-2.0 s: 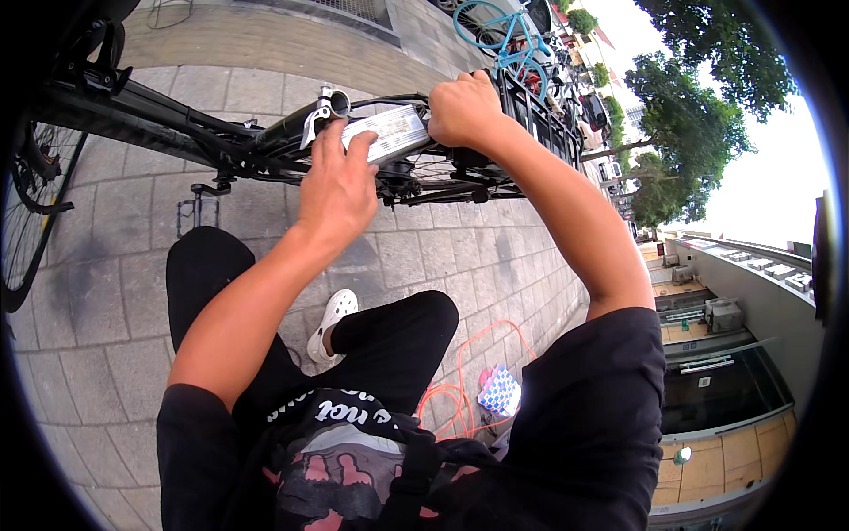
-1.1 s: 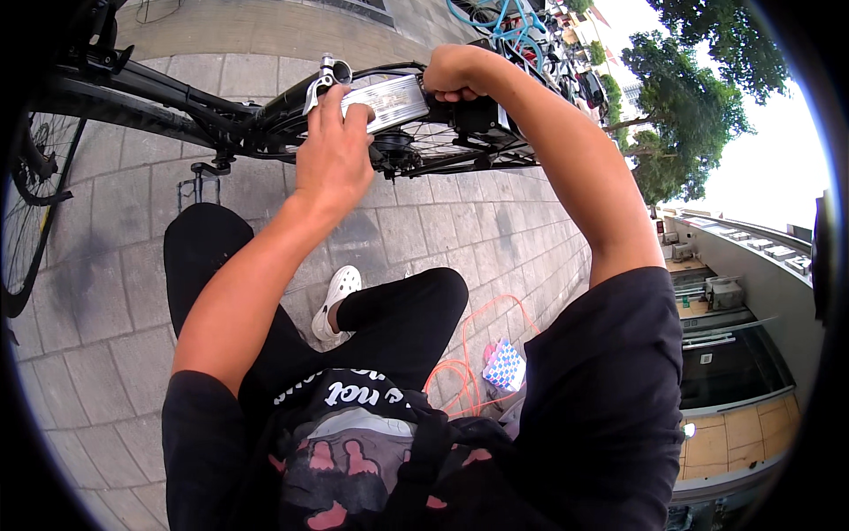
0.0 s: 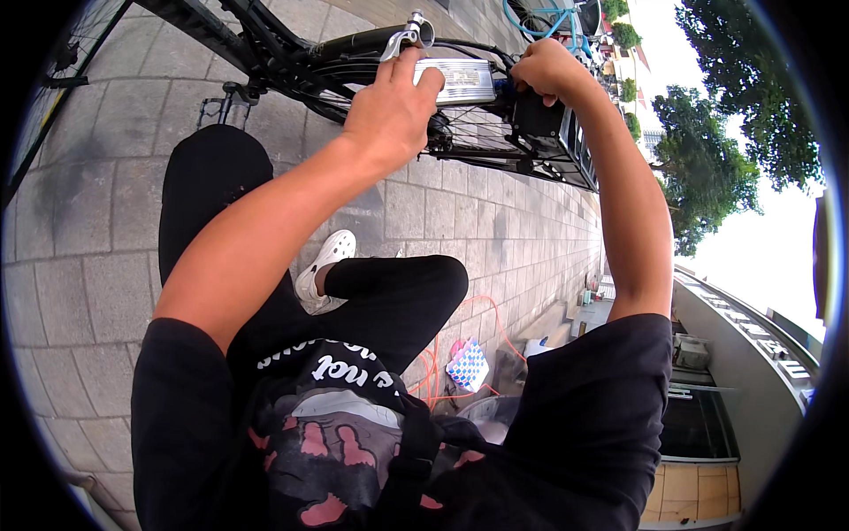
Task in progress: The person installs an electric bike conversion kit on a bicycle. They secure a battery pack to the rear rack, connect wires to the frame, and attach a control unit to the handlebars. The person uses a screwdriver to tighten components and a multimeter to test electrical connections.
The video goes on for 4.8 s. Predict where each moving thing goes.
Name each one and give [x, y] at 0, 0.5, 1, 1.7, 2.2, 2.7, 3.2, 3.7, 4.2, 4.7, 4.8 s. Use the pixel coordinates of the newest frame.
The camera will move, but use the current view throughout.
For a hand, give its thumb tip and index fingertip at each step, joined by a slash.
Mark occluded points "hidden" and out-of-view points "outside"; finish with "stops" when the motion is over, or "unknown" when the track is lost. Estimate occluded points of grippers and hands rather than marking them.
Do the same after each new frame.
silver controller box: [455, 81] [457, 81] [462, 87] hidden hidden [454, 112] [439, 106] [444, 92] [440, 87] stops
left hand: [425, 107]/[429, 84] [429, 106]/[431, 82] [432, 115]/[435, 82] [492, 87]/[480, 77] [504, 82]/[487, 82] [498, 70]/[479, 71] [499, 64]/[482, 68] [504, 44]/[498, 58] [497, 51]/[487, 53] [492, 50]/[474, 52] [496, 52]/[476, 53]
right hand: [519, 71]/[527, 83] [517, 80]/[521, 81] [499, 108]/[514, 106] [490, 115]/[502, 116] [490, 119]/[501, 115] [484, 123]/[505, 111] [477, 119]/[502, 112] [471, 119]/[500, 107] [472, 119]/[500, 105] [487, 100]/[496, 98] [488, 97]/[495, 100]

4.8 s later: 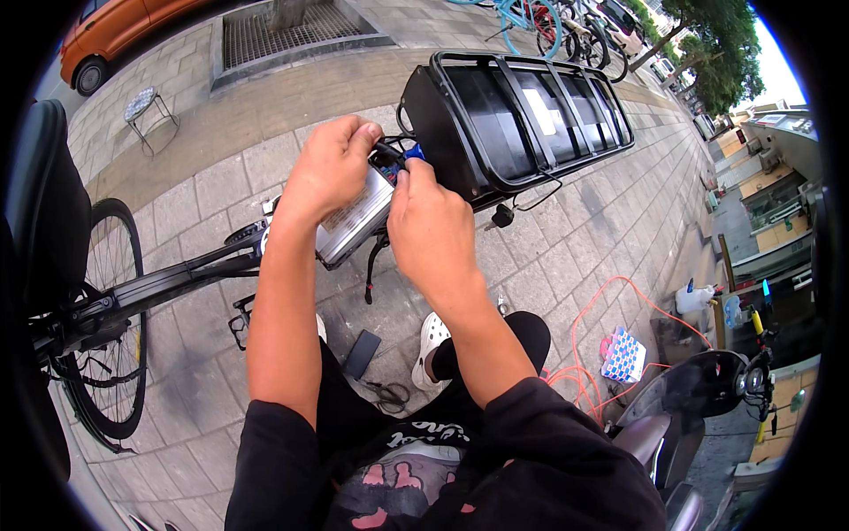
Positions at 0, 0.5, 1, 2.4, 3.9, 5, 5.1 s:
silver controller box: [356, 215] [352, 212] [351, 211] [365, 221] hidden [343, 181] [332, 192]
left hand: [375, 129]/[369, 140] [371, 122]/[380, 137] [357, 151]/[363, 142] [400, 158]/[386, 132] [393, 164]/[390, 156] [418, 172]/[410, 146] [413, 193]/[406, 167]
right hand: [403, 185]/[417, 175] [407, 174]/[420, 174] [408, 176]/[420, 175] [408, 202]/[412, 179] [436, 287]/[433, 281] [490, 270]/[489, 270] [498, 272]/[498, 276]

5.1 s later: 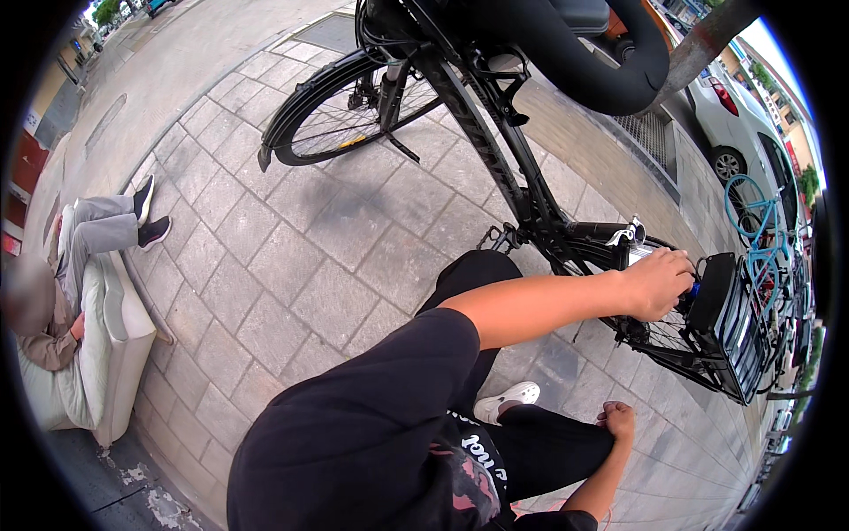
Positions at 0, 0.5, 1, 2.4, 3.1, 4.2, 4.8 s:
silver controller box: [642, 255] [653, 272] stops
black wiring harness cable: [394, 141] [410, 113] [426, 86] [407, 91] [403, 78] [404, 55] [394, 56]
left hand: [675, 303]/[685, 288] [435, 111]/[418, 100] [470, 74]/[472, 86] [404, 45]/[409, 23] [392, 36]/[401, 28] [409, 47]/[406, 39] [409, 65]/[411, 41]
right hand: [608, 405]/[604, 407] [609, 399]/[605, 402] [613, 385]/[609, 389] [611, 379]/[606, 383] [607, 374]/[602, 378] [601, 368]/[597, 372] [599, 364]/[595, 368]

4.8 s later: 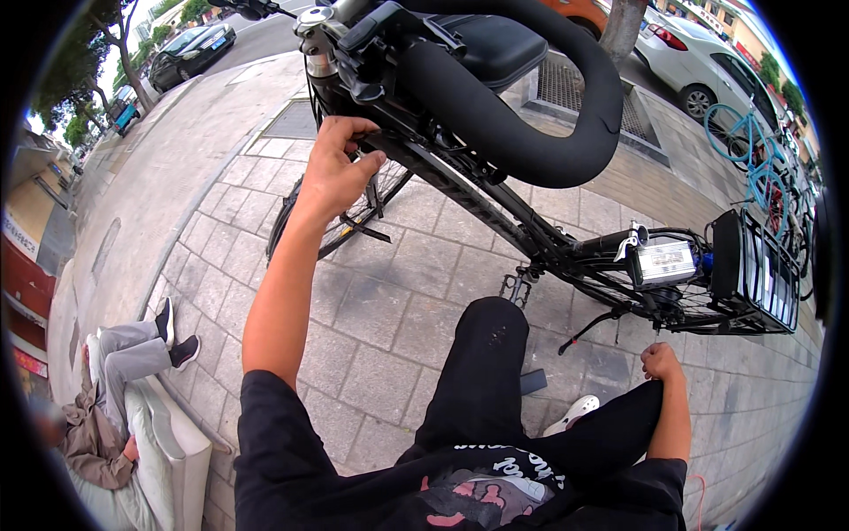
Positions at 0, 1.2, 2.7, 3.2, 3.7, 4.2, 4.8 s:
black wiring harness cable: [363, 143] [370, 141] [370, 142] [383, 143] stops
left hand: [381, 157]/[374, 133] [387, 159]/[378, 154] [374, 149]/[370, 145] [373, 143]/[373, 139] [373, 146]/[370, 144] stops
right hand: [646, 357]/[643, 362] [645, 353]/[642, 360] [583, 296]/[588, 302] [390, 144]/[395, 154] [402, 142]/[399, 161] [400, 136]/[395, 141] [394, 137]/[392, 142]

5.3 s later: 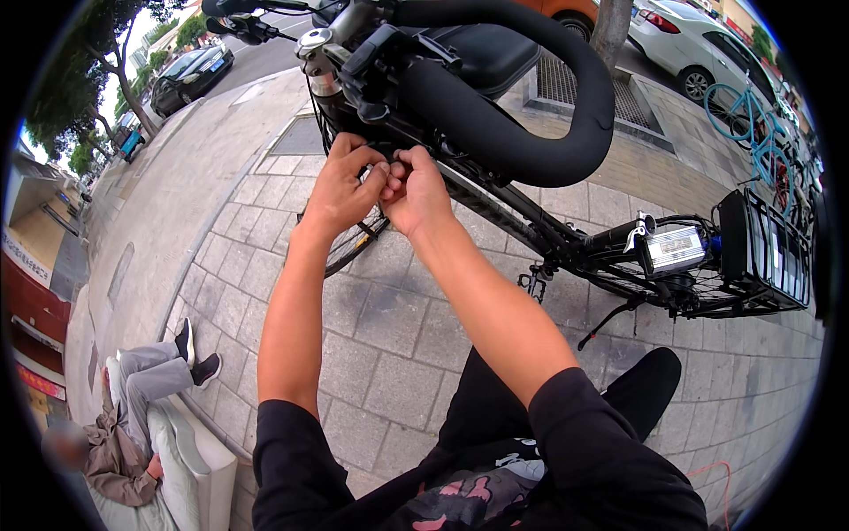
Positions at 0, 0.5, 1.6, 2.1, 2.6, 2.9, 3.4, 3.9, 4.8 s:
black wiring harness cable: [389, 157] [388, 157] [395, 163] [397, 159] [397, 163] [399, 169] [391, 160] [385, 159] [407, 155]
left hand: [380, 167]/[379, 164] [379, 167]/[377, 165] [379, 170]/[377, 166] [389, 185]/[388, 178] [379, 157]/[377, 153] [379, 143]/[373, 143] [378, 176]/[373, 160] [388, 168]/[374, 154] [398, 159]/[380, 159]
right hand: [397, 152]/[399, 155] [397, 155]/[397, 155] [410, 154]/[407, 172] [411, 159]/[406, 172] [419, 171]/[412, 164] [428, 177]/[420, 171] [401, 155]/[400, 159] [401, 185]/[401, 156] [418, 161]/[414, 163]

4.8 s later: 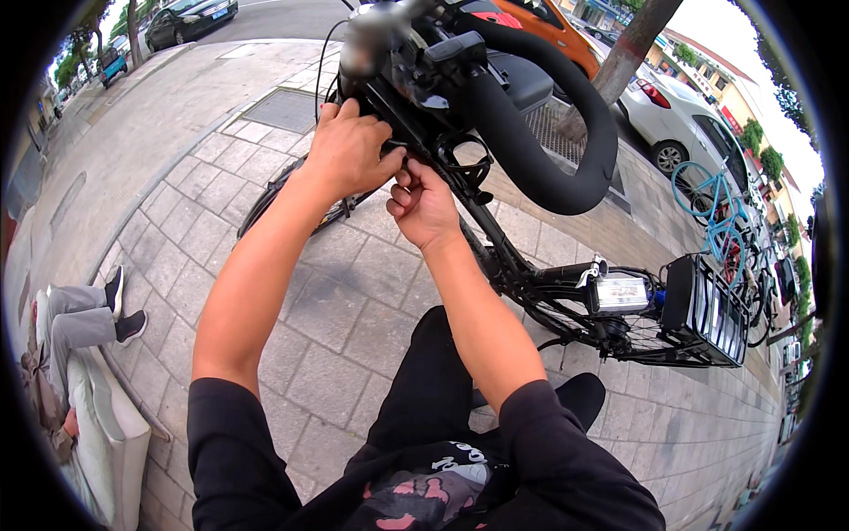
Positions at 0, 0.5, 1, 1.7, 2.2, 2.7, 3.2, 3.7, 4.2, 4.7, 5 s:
black wiring harness cable: [401, 151] [395, 148] [396, 151] [405, 153] [405, 152] [389, 161] [383, 164] [399, 151] [396, 145] [398, 146] [402, 153]
left hand: [393, 152]/[374, 147] [384, 133]/[374, 133] [385, 140]/[374, 145] [397, 150]/[381, 147] [406, 158]/[382, 153] [400, 146]/[380, 155] [397, 144]/[389, 156] [391, 145]/[388, 157] [392, 147]/[391, 151] stops
right hand: [409, 160]/[403, 160] [403, 150]/[401, 162] [407, 151]/[405, 162] [407, 170]/[405, 161] [410, 199]/[399, 189] [405, 229]/[395, 224] [403, 219]/[393, 214] [413, 178]/[413, 154] [415, 179]/[413, 146] [411, 176]/[410, 151] [412, 199]/[414, 163]

